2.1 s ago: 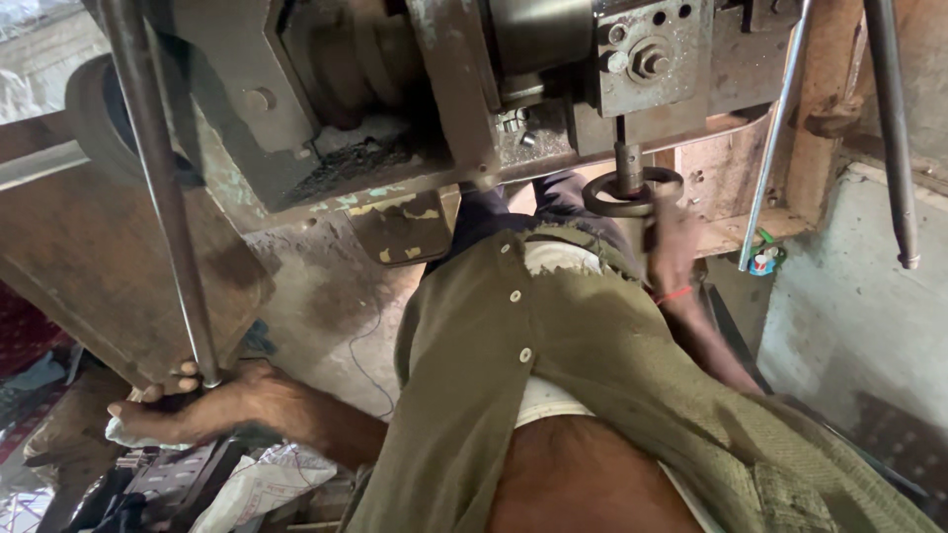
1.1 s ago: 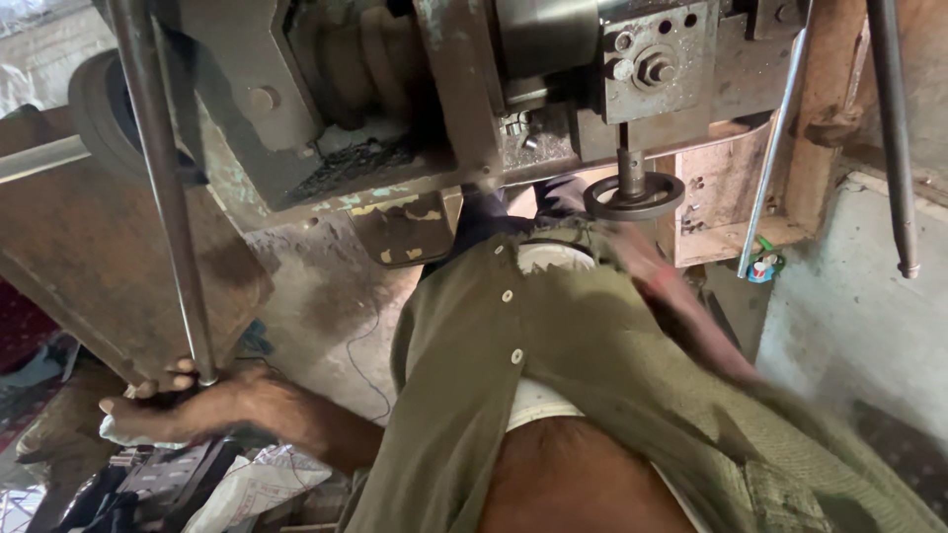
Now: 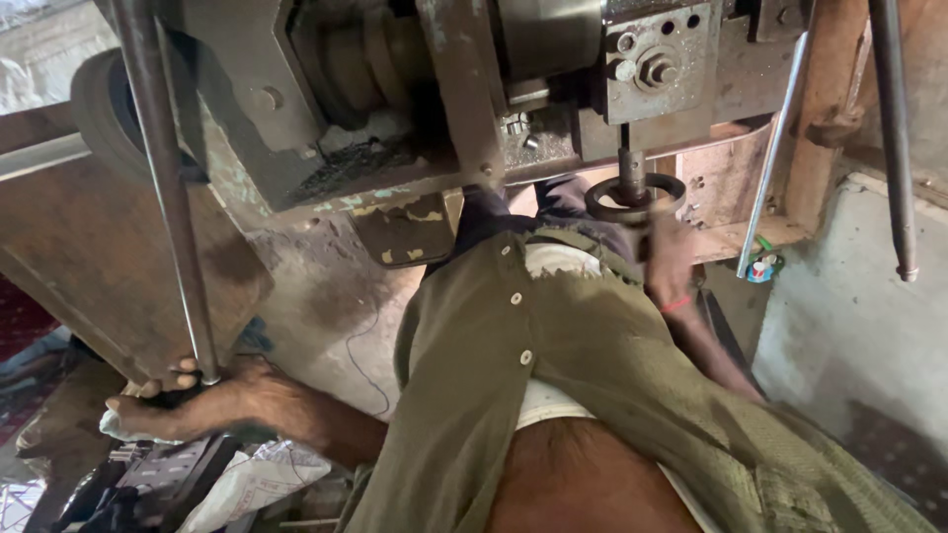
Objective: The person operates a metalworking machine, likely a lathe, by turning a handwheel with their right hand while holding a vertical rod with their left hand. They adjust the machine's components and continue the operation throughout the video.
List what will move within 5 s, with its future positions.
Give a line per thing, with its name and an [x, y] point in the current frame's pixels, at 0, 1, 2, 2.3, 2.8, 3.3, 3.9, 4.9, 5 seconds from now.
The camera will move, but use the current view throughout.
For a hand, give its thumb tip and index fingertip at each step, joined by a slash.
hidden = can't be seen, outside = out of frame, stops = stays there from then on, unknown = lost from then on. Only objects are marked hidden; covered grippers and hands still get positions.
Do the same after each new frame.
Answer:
left hand: [129, 400]/[131, 383] [112, 415]/[141, 394] [108, 417]/[142, 396] [110, 419]/[143, 396] [104, 416]/[139, 401] [111, 419]/[135, 392] [112, 424]/[134, 393] [109, 420]/[121, 395] [120, 422]/[108, 391]
right hand: [653, 222]/[636, 221] [607, 236]/[603, 217] [705, 188]/[668, 198] [607, 222]/[614, 204] [597, 229]/[588, 215] [623, 230]/[620, 214] [689, 198]/[651, 192] [655, 214]/[657, 214] [648, 243]/[644, 238]

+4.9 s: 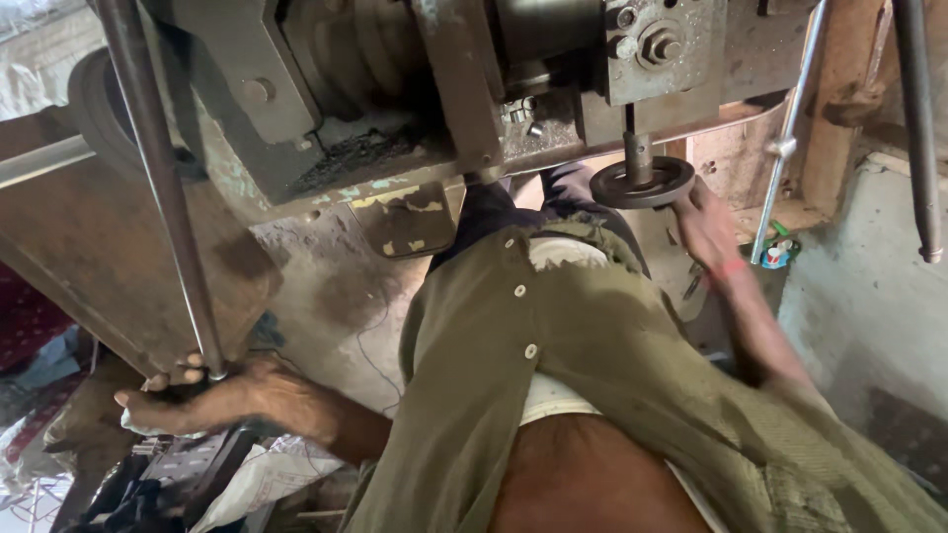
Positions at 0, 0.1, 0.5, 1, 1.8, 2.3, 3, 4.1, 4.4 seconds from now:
long steel lever rod: [166, 188] [173, 186] [175, 194] [181, 197] [176, 197] [182, 189] [182, 194] [182, 195] [189, 197]
left hand: [129, 411]/[140, 387] [139, 413]/[127, 382] [128, 408]/[167, 392] [125, 410]/[161, 391] [128, 410]/[156, 387] [135, 400]/[152, 381] [129, 410]/[153, 388] [135, 412]/[157, 389] [138, 409]/[159, 394]
right hand: [669, 201]/[671, 200] [661, 230]/[658, 226] [635, 194]/[620, 169] [613, 214]/[609, 205] [713, 169]/[687, 193] [688, 192]/[674, 181] [643, 218]/[627, 206] [721, 166]/[688, 184] [609, 200]/[607, 193]

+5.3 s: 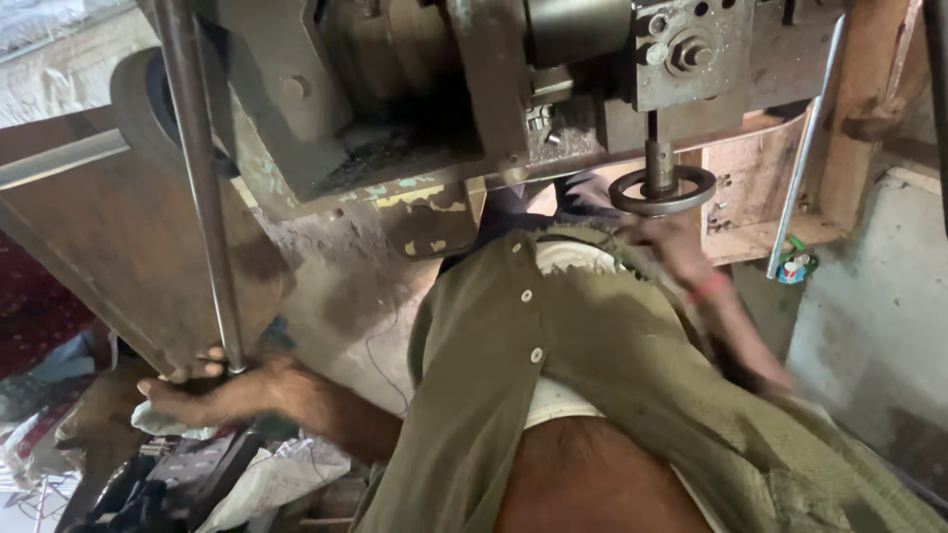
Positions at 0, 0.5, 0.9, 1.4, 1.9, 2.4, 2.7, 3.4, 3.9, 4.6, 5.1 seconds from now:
left hand: [166, 399]/[152, 376] [138, 396]/[166, 378] [145, 388]/[170, 377] [153, 399]/[143, 377] [183, 393]/[183, 372] [139, 391]/[171, 371] [142, 389]/[167, 372] [130, 391]/[167, 378] [164, 395]/[159, 366] [139, 398]/[159, 377] [155, 391]/[172, 368]
right hand: [635, 223]/[620, 209] [692, 185]/[664, 190] [742, 176]/[706, 177] [641, 181]/[639, 175] [650, 196]/[639, 190] [642, 190]/[650, 175] [711, 179]/[669, 176] [717, 173]/[684, 189] [681, 219]/[667, 216] [666, 215]/[656, 198] [720, 187]/[677, 184]

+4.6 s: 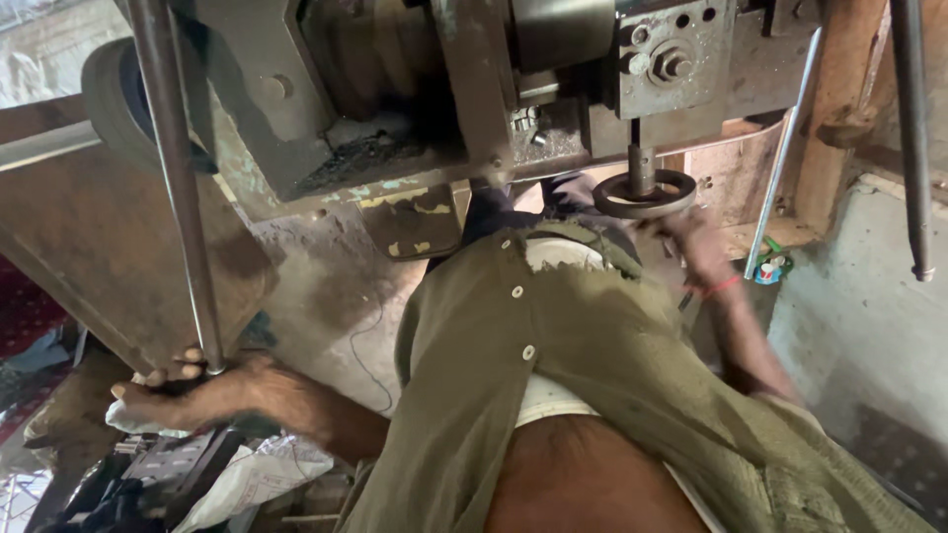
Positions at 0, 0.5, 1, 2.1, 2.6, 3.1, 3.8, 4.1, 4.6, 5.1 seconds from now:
left hand: [121, 402]/[143, 379] [138, 394]/[156, 371] [136, 407]/[147, 373] [136, 399]/[134, 375] [118, 396]/[149, 380] [129, 396]/[150, 377] [117, 401]/[148, 386] [219, 373]/[141, 390] [123, 397]/[153, 380] [132, 405]/[143, 378]
right hand: [656, 220]/[645, 204] [709, 193]/[666, 190] [718, 179]/[685, 195] [610, 217]/[601, 215] [638, 218]/[629, 232] [715, 190]/[669, 196] [646, 183]/[637, 177] [604, 220]/[602, 211] [656, 227]/[648, 222] [696, 191]/[659, 186]

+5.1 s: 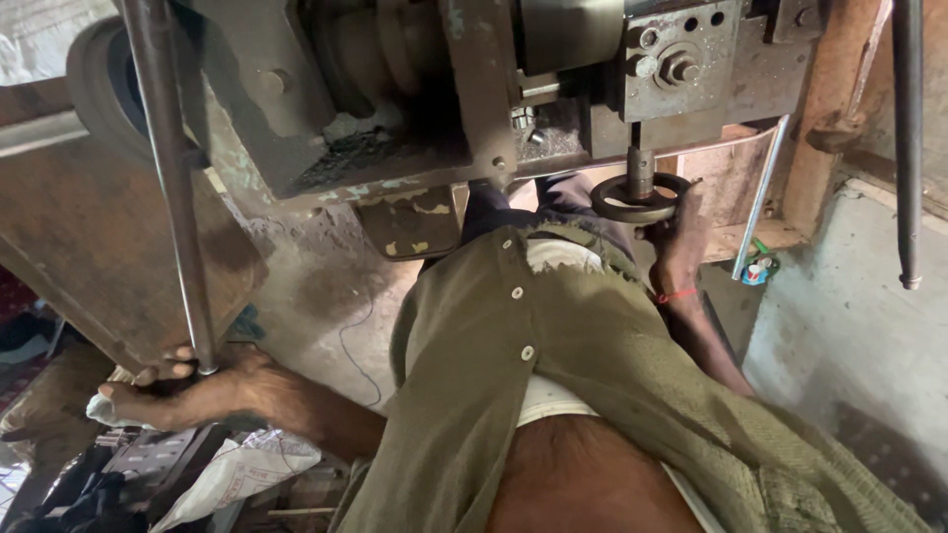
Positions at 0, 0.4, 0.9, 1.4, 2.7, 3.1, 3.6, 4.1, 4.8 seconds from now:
left hand: [119, 404]/[130, 375] [108, 401]/[149, 386] [159, 378]/[130, 370] [177, 384]/[149, 381] [114, 402]/[139, 379] [127, 403]/[118, 368] [135, 403]/[133, 370] [116, 403]/[146, 382] [110, 407]/[150, 381]
right hand: [697, 192]/[659, 186] [712, 187]/[681, 182] [621, 189]/[615, 187] [645, 204]/[632, 192] [718, 189]/[680, 188] [599, 214]/[602, 206] [621, 213]/[612, 202] [658, 218]/[649, 206] [713, 193]/[679, 187]

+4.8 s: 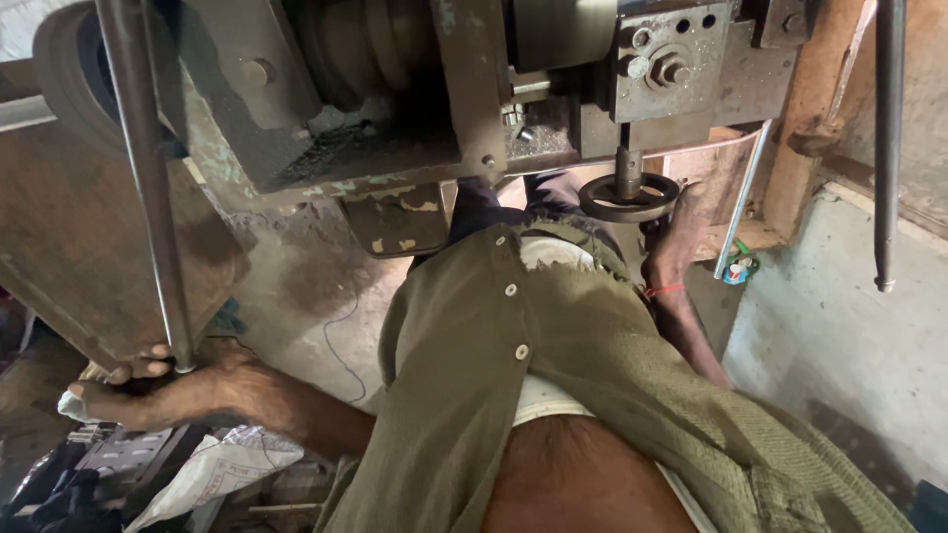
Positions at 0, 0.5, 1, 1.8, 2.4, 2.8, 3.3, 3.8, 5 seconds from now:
left hand: [85, 408]/[127, 381] [95, 404]/[119, 371] [109, 392]/[120, 374] [82, 411]/[117, 382] [86, 406]/[124, 381] [87, 408]/[128, 385] [100, 411]/[128, 384] [90, 406]/[71, 373] [88, 403]/[126, 374]
right hand: [699, 192]/[666, 186] [606, 209]/[606, 202] [617, 223]/[608, 195] [606, 211]/[598, 213] [698, 189]/[666, 192] [603, 211]/[605, 194] [597, 213]/[587, 194] [633, 210]/[625, 192] [694, 187]/[662, 210]

